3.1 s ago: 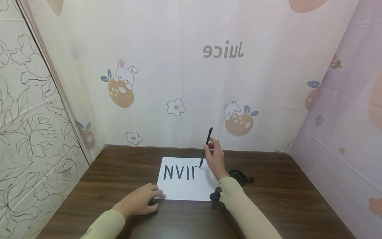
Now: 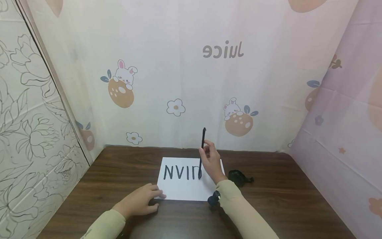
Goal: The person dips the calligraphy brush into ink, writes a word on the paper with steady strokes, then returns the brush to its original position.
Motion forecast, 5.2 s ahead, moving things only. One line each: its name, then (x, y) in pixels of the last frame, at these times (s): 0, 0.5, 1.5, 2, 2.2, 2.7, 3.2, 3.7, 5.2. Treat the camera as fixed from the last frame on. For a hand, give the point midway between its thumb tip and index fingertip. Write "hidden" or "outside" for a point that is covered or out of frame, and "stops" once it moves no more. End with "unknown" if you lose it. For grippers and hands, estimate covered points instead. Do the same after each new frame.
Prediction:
black calligraphy brush: (202, 152) (201, 153) (201, 152) (202, 149) (204, 148) (210, 145) (214, 145) (215, 146) (214, 149)
right hand: (207, 146) (206, 146) (206, 146) (209, 144) (211, 142) (217, 139) (222, 140) (222, 141) (221, 144)

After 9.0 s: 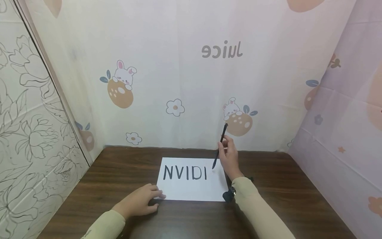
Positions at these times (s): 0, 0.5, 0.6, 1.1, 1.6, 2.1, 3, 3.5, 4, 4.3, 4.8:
black calligraphy brush: (220, 146) (222, 145) (222, 145) (220, 146) (220, 148) (220, 150) (218, 151) (217, 153) (216, 154) (216, 154) (219, 149)
right hand: (226, 140) (228, 141) (228, 141) (226, 142) (226, 143) (226, 144) (225, 145) (224, 146) (222, 147) (222, 147) (225, 142)

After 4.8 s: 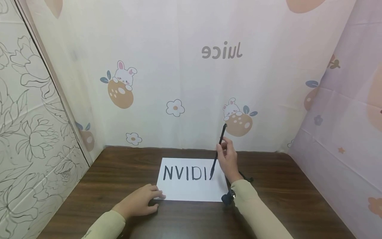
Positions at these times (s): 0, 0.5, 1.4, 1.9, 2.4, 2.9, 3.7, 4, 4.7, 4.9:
black calligraphy brush: (218, 149) (224, 147) (226, 148) (226, 148) (226, 149) (226, 151) stops
right hand: (225, 142) (230, 140) (234, 142) (234, 142) (234, 143) stops

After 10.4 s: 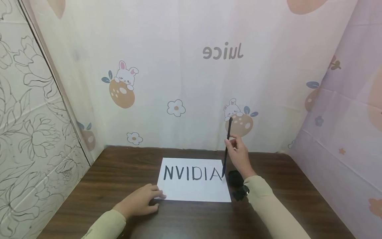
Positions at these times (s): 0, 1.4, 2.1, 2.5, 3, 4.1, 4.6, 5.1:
black calligraphy brush: (227, 147) (249, 157) (249, 169) (249, 173) (248, 175) (247, 177) (247, 177) hidden
right hand: (233, 139) (255, 150) (253, 160) (252, 163) (251, 166) stops

